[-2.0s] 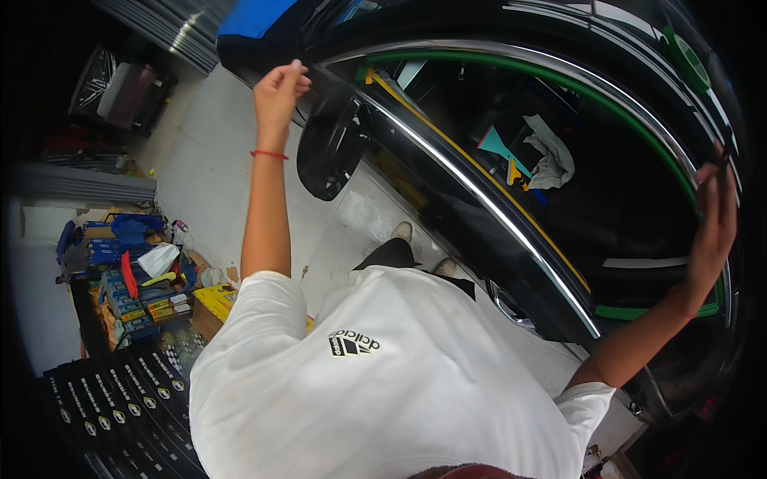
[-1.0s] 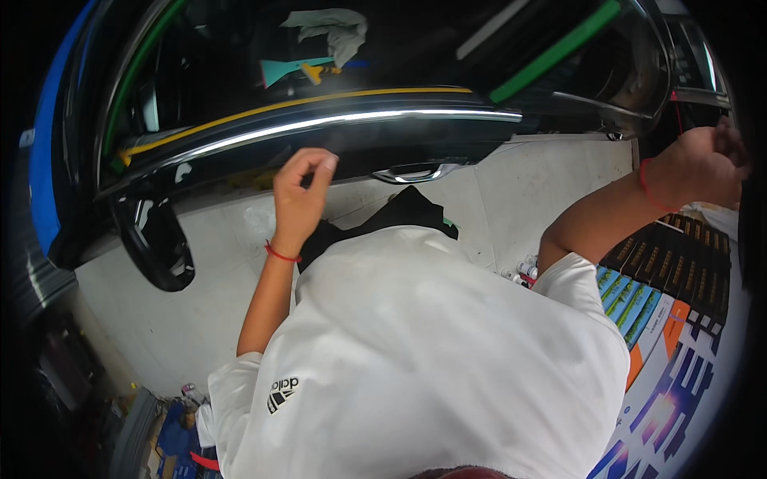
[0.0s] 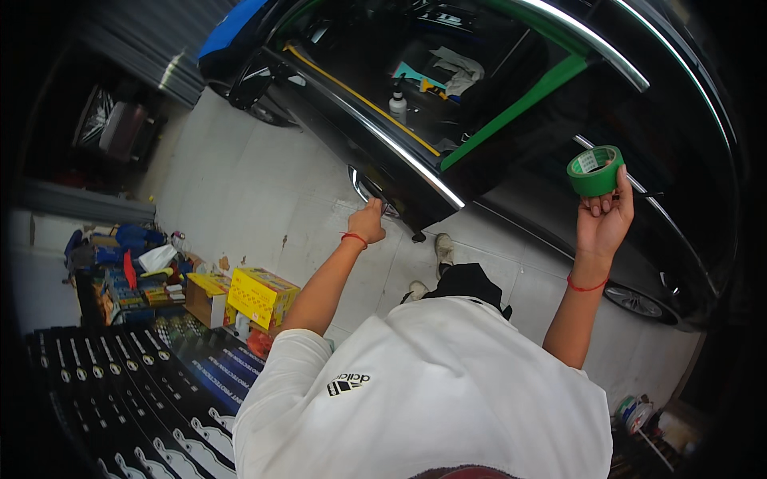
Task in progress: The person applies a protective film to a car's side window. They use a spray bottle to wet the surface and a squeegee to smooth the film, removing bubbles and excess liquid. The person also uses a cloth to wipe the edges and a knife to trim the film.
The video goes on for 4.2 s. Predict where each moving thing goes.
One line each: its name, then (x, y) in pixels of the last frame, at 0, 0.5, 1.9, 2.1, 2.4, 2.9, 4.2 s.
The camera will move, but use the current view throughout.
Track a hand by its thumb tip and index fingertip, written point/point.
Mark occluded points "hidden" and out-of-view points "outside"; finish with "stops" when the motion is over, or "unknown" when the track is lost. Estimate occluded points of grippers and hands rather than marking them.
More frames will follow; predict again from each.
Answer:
green tape roll: (596, 171) (484, 88) hidden hidden hidden hidden hidden
black car door: (366, 138) (289, 166) (257, 155) stops
left hand: (379, 230)/(377, 208) (296, 298)/(276, 287) (270, 282)/(279, 284) (353, 288)/(356, 294) (372, 271)/(375, 274) (354, 284)/(359, 291) (371, 261)/(376, 268)
right hand: (623, 168)/(614, 169) (486, 130)/(483, 124) unknown

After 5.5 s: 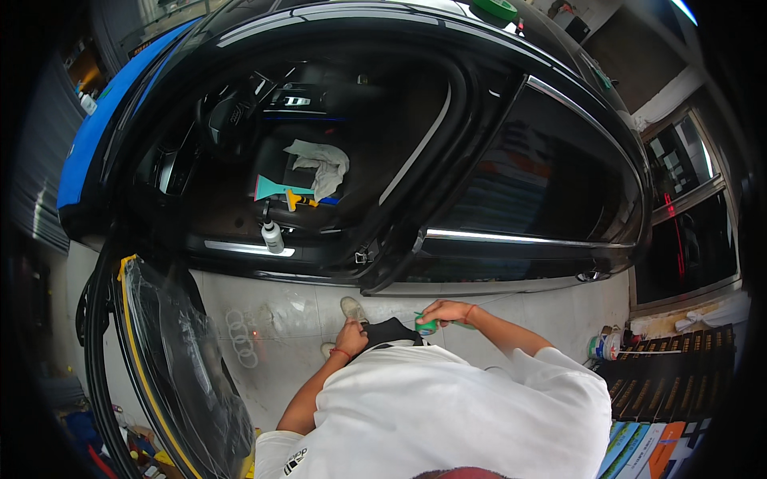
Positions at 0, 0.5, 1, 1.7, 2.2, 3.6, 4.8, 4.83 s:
black car door: (162, 371) (162, 371) (165, 408) (148, 369) (155, 382) (165, 398) stops
white spray bottle with black trigger: (272, 235) (272, 235) (272, 235) (272, 235) (272, 235) (271, 236) (254, 262) (253, 266)
yellow squeegee: (296, 200) (296, 200) (296, 200) (296, 200) (296, 200) (296, 200) (275, 235) (275, 238)
small green scraper: (427, 322) hidden hidden (315, 264) (305, 193) (287, 173) stops
left hand: (366, 332)/(360, 332) (262, 332)/(257, 333) (209, 352)/(190, 349) (208, 345)/(190, 340) (210, 343)/(194, 347) (207, 337)/(193, 340) (201, 332)/(185, 334) (200, 332)/(185, 334)

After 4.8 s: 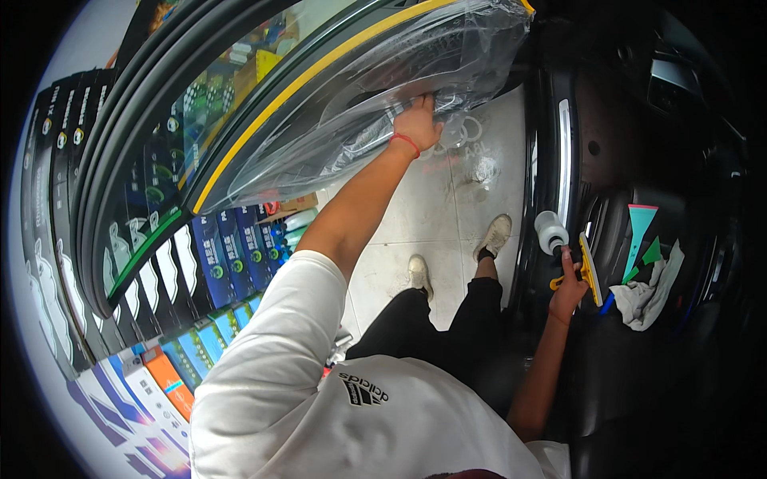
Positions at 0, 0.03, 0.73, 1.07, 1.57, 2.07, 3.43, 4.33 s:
white spray bottle with black trigger: (552, 234) (546, 235) (336, 307) (286, 308) (260, 321) (291, 329) (331, 335) (324, 334)
yellow squeegee: (584, 271) (580, 274) (308, 352) (280, 380) (320, 327) (382, 150) (414, 113) (423, 110)
left hand: (441, 126)/(430, 98) (441, 125)/(430, 98) (353, 302)/(342, 269) (278, 302)/(274, 284) (236, 318)/(222, 307) (264, 324)/(255, 307) (332, 328)/(323, 314) (329, 329)/(319, 314)
right hand: (567, 252)/(571, 252) (562, 256)/(567, 254) (312, 323)/(329, 323) (310, 356)/(321, 357) (346, 319)/(353, 318) (414, 159)/(410, 141) (443, 124)/(445, 109) (448, 116)/(447, 99)

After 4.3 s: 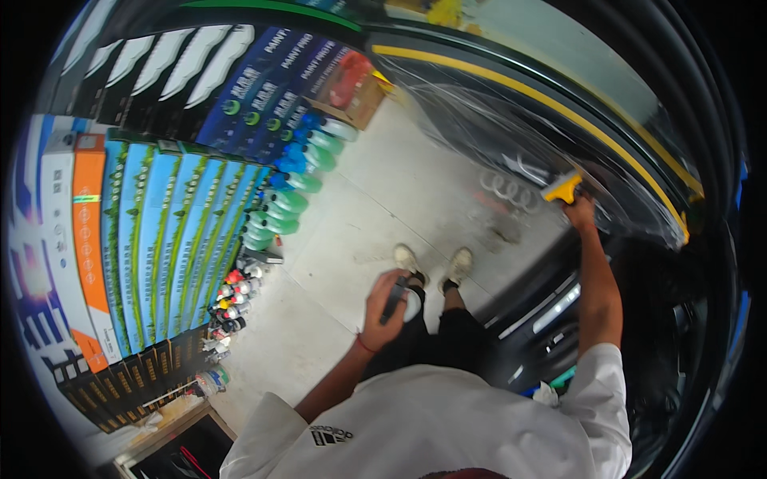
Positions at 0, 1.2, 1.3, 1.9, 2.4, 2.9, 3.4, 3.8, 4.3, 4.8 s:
white spray bottle with black trigger: (404, 302) (338, 214) (330, 208) (343, 210) (359, 229) (335, 221) (268, 279) (398, 224) (512, 261) (293, 253)
yellow squeegee: (564, 189) (572, 190) (565, 188) (566, 193) (568, 188) (566, 197) (529, 298) (470, 317) (465, 361) (505, 266)
left hand: (403, 296)/(408, 276) (331, 208)/(325, 181) (319, 195)/(313, 166) (339, 196)/(340, 170) (356, 217)/(357, 190) (317, 194)/(307, 165) (261, 241)/(269, 220) (453, 159)/(468, 151) (596, 244)/(595, 241) (294, 201)/(296, 194)
right hand: (562, 203)/(569, 191) (573, 206)/(576, 195) (568, 204)/(572, 192) (572, 209)/(574, 197) (570, 204)/(573, 194) (573, 221)/(575, 207) (521, 317)/(528, 310) (463, 332)/(470, 328) (450, 362)/(452, 359) (487, 291)/(499, 283)

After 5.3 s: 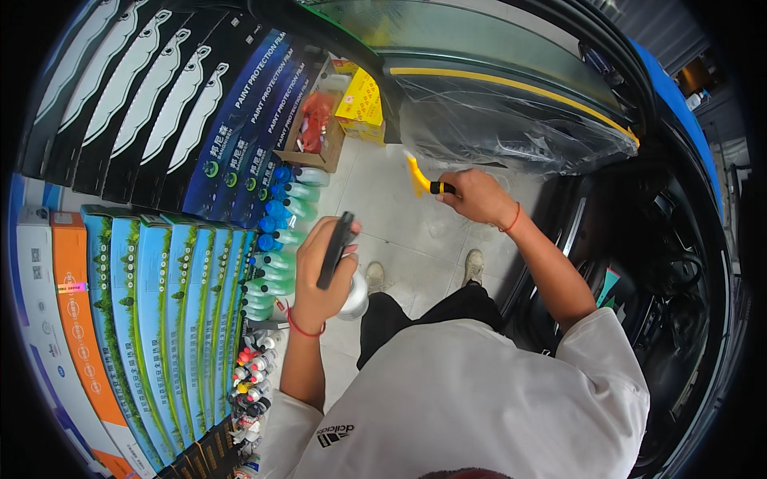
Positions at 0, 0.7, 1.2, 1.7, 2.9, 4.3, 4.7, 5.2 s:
white spray bottle with black trigger: (349, 289) (361, 301) (364, 313) (356, 309) (400, 287) (362, 297) stops
yellow squeegee: (421, 178) (372, 12) (597, 122) (343, 16) (618, 121) (359, 17) (377, 21) (399, 26)
left hand: (349, 258)/(349, 247) (334, 262)/(333, 239) (345, 254)/(352, 248) (334, 259)/(342, 248) (386, 232)/(387, 225) (330, 246)/(340, 235) stops
right hand: (443, 193)/(445, 184) (379, 10)/(400, 21) (608, 138)/(602, 142) (372, 54)/(369, 52) (627, 123)/(624, 142) (382, 17)/(408, 39) outside/(380, 4) (405, 33)/(425, 47)

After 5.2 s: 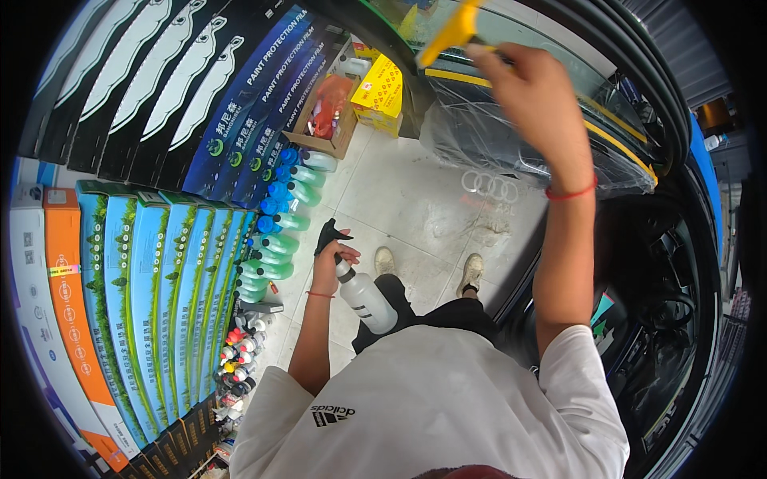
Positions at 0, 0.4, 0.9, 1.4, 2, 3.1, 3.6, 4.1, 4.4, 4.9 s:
white spray bottle with black trigger: (364, 298) (362, 297) (361, 296) (370, 298) (392, 299) (380, 301) (415, 294) (431, 298) (474, 277) (514, 259)
yellow squeegee: (454, 34) (443, 32) (368, 12) (612, 126) (631, 155) (442, 42) (633, 158) (632, 152) (620, 142) hidden
left hand: (337, 242)/(347, 231) (339, 242)/(349, 231) (344, 239)/(353, 229) (356, 241)/(361, 232) (383, 242)/(387, 235) (370, 245)/(375, 236) (416, 235)/(417, 230) (434, 239)/(435, 233) (481, 241)/(482, 232) (520, 241)/(522, 229)
right hand: (463, 45)/(478, 62) (447, 64)/(463, 65) (394, 55)/(411, 63) (607, 140)/(605, 151) (638, 169)/(630, 186) (453, 80)/(464, 83) (638, 171)/(629, 177) (645, 156)/(639, 174) (619, 159)/(614, 165) (657, 170)/(658, 180)

